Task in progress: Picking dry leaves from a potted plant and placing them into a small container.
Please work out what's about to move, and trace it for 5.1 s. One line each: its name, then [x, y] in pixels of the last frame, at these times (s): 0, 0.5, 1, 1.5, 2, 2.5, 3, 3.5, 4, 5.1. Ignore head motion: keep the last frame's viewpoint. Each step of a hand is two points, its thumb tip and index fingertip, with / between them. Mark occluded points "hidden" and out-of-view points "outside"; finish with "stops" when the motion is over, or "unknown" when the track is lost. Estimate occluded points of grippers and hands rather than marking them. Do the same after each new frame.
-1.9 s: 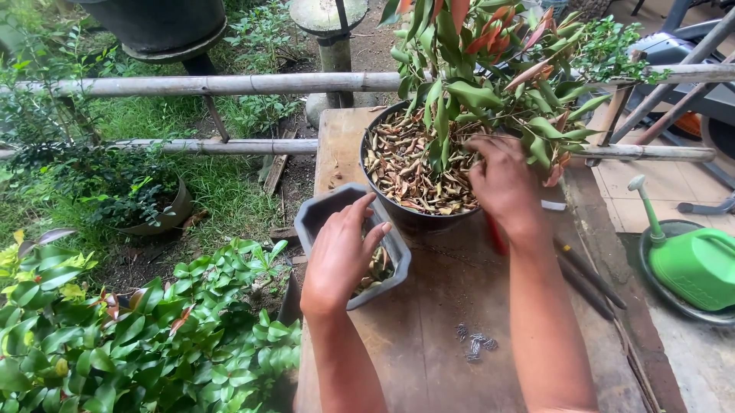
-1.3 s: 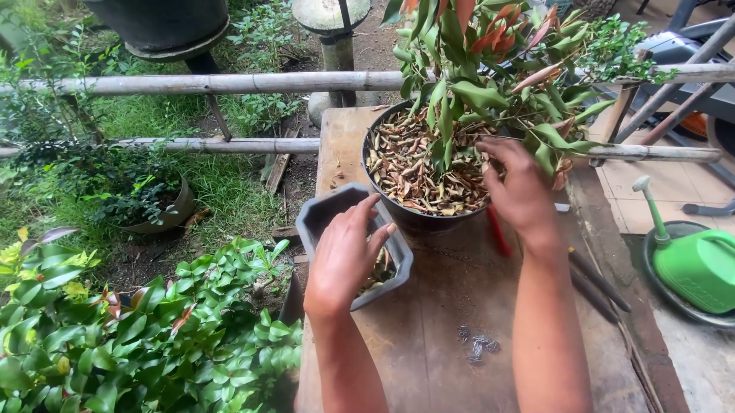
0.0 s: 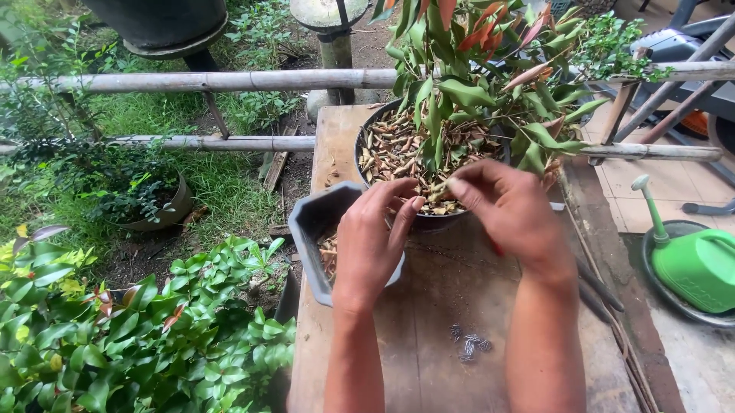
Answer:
curled tan dry leaf: [442, 189] [377, 208] hidden hidden hidden hidden hidden hidden hidden hidden
curled tan dry leaf: hidden hidden hidden hidden hidden hidden [471, 173] [380, 208] [377, 215] hidden
left hand: [422, 197]/[418, 184] [356, 209]/[358, 206] [333, 223]/[326, 214] [361, 226]/[342, 206] [362, 225]/[344, 204] [365, 224]/[347, 203] [397, 215]/[393, 192] [369, 200]/[374, 199] [377, 222]/[376, 219] [361, 227]/[340, 198]
right hand: [452, 184]/[447, 179] [389, 209]/[387, 207] [425, 195]/[419, 184] [466, 173]/[467, 148] [484, 163]/[476, 145] [481, 167]/[476, 156] [469, 168]/[469, 163] [385, 211]/[380, 202] [376, 211]/[372, 204] [498, 202]/[490, 172]

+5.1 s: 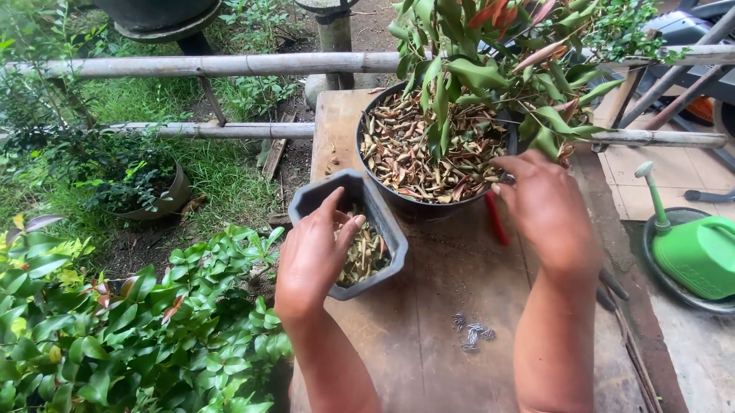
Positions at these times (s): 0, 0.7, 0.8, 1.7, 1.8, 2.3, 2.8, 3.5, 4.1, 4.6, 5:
small pale dry leaf: hidden [437, 190] [399, 198] hidden hidden hidden hidden hidden hidden hidden hidden
small pale dry leaf: hidden hidden hidden hidden [466, 161] [436, 186] hidden hidden hidden hidden hidden
small brown dry leaf: hidden hidden hidden hidden hidden hidden hidden hidden [461, 154] [421, 189] hidden
left hand: [361, 218]/[340, 188] [365, 218]/[344, 190] [362, 217]/[343, 190] [365, 217]/[345, 188] [366, 218]/[345, 189] [367, 218]/[347, 189] [365, 218]/[346, 189] [434, 230]/[416, 191] [446, 217]/[432, 182] [424, 191]/[417, 183] [338, 215]/[328, 202]
right hand: [502, 192]/[494, 161] [438, 193]/[430, 181] [408, 201]/[399, 193] [467, 173]/[471, 170] [466, 162]/[468, 161] [438, 190]/[434, 183] [458, 183]/[445, 173] [466, 162]/[459, 146] [457, 157]/[464, 144] [426, 202]/[428, 171] [467, 201]/[499, 183]

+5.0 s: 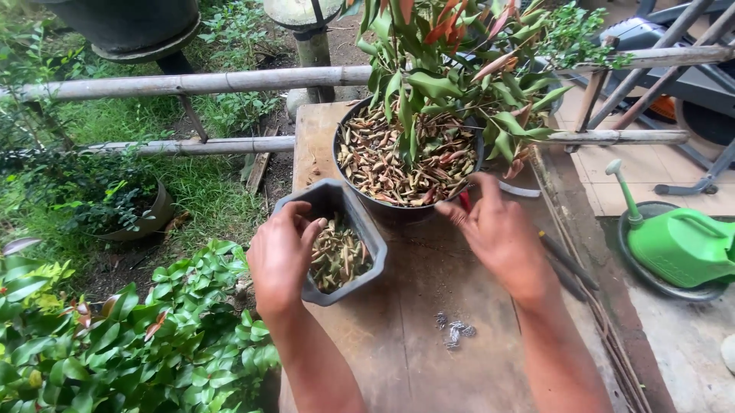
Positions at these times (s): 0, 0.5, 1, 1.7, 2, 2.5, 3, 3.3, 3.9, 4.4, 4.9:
left hand: [320, 223]/[310, 212] [375, 213]/[370, 197] [398, 225]/[392, 204] [396, 230]/[384, 197] [396, 228]/[384, 196] [396, 229]/[383, 198] [395, 227]/[383, 194] [394, 225]/[382, 192] [394, 223]/[383, 192] [405, 201]/[402, 187] [342, 214]/[340, 207]
right hand: [441, 204]/[471, 185] [462, 188]/[457, 184] [458, 160]/[458, 154] [439, 140]/[439, 138] [468, 144]/[461, 141] [475, 163]/[464, 147] [463, 146]/[462, 135] [454, 168]/[442, 153] [455, 169]/[455, 164] [433, 170]/[445, 163] [467, 189]/[480, 186]

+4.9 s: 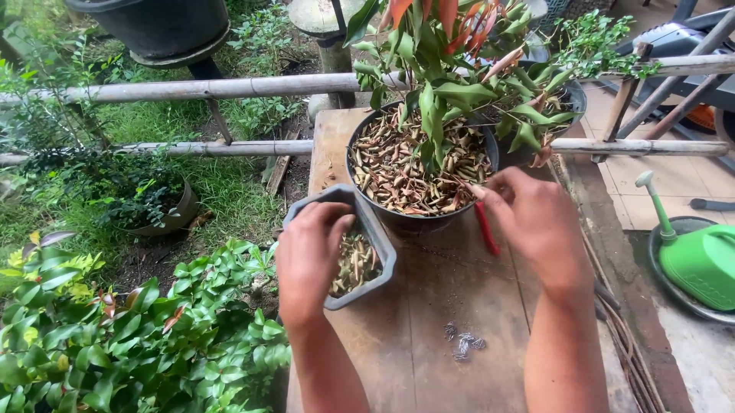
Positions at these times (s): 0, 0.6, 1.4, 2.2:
left hand: [351, 217]/[350, 211] [370, 206]/[371, 192] [406, 210]/[386, 177] [406, 221]/[378, 171]
right hand: [477, 197]/[491, 194] [482, 198]/[497, 176] [477, 172]/[490, 154] [400, 206]/[411, 180]

